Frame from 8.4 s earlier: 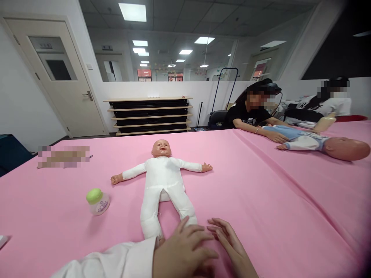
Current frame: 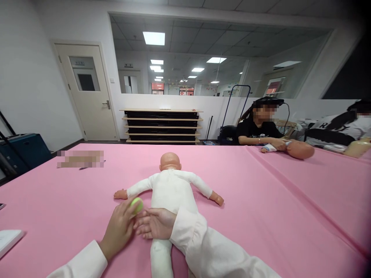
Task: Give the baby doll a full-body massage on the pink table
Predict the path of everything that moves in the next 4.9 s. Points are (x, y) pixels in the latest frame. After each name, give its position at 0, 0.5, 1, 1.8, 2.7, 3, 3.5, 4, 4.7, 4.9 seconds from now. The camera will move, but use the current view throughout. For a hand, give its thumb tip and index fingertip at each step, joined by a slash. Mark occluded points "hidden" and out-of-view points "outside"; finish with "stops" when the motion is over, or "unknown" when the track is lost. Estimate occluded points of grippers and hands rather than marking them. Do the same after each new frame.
small clear bottle with green cap: (133, 209) (122, 205) stops
left hand: (133, 213)/(140, 200) (150, 232)/(158, 214) (152, 232)/(157, 210) (173, 189)/(176, 173) (155, 193)/(158, 190) (171, 199)/(177, 187) (165, 216)/(170, 200) unknown
right hand: (144, 206)/(135, 220) (155, 193)/(136, 210) unknown

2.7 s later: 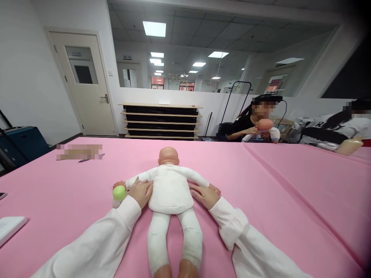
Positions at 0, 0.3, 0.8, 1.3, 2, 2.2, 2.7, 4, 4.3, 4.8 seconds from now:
left hand: (153, 184)/(156, 182) (168, 190)/(174, 179) (162, 206)/(167, 191) unknown
right hand: (191, 189)/(186, 184) (177, 188)/(172, 181) (176, 204)/(173, 189) (196, 190)/(192, 195) (182, 184)/(183, 173) (190, 185)/(191, 174) (193, 181)/(199, 174) (175, 191)/(181, 179) (172, 194)/(173, 183) (178, 186)/(175, 182)

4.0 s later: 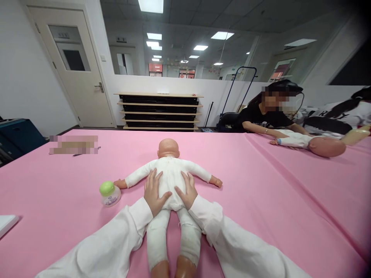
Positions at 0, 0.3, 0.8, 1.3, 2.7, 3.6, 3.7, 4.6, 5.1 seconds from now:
left hand: (170, 189)/(161, 173) (168, 186)/(161, 172) (158, 180)/(158, 170) (167, 184)/(160, 171) (160, 163)/(159, 161) (159, 162)/(159, 161) (161, 163)/(159, 160) (155, 162)/(158, 161) (155, 162)/(158, 161)
right hand: (175, 186)/(181, 173) (172, 189)/(172, 177) (178, 181)/(175, 176) (171, 188)/(173, 175) (179, 165)/(177, 160) (178, 162)/(176, 162) (178, 162)/(177, 161) (177, 164)/(177, 157) (166, 204)/(155, 194)

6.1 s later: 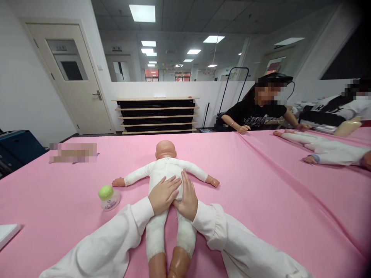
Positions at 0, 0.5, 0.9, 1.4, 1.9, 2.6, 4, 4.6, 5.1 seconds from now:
left hand: (178, 190)/(183, 181) (165, 176)/(168, 169) (162, 210)/(162, 191) (171, 261)/(179, 246) (171, 261)/(180, 251) (168, 257)/(175, 251) (174, 267)/(185, 269) (171, 234)/(175, 238) outside
right hand: (174, 195)/(182, 173) (168, 199)/(177, 176) (170, 199)/(175, 177) (172, 211)/(175, 184) (185, 265)/(170, 247) (178, 225)/(169, 221) (187, 247)/(184, 256) (186, 247)/(182, 256) (190, 233)/(183, 238)

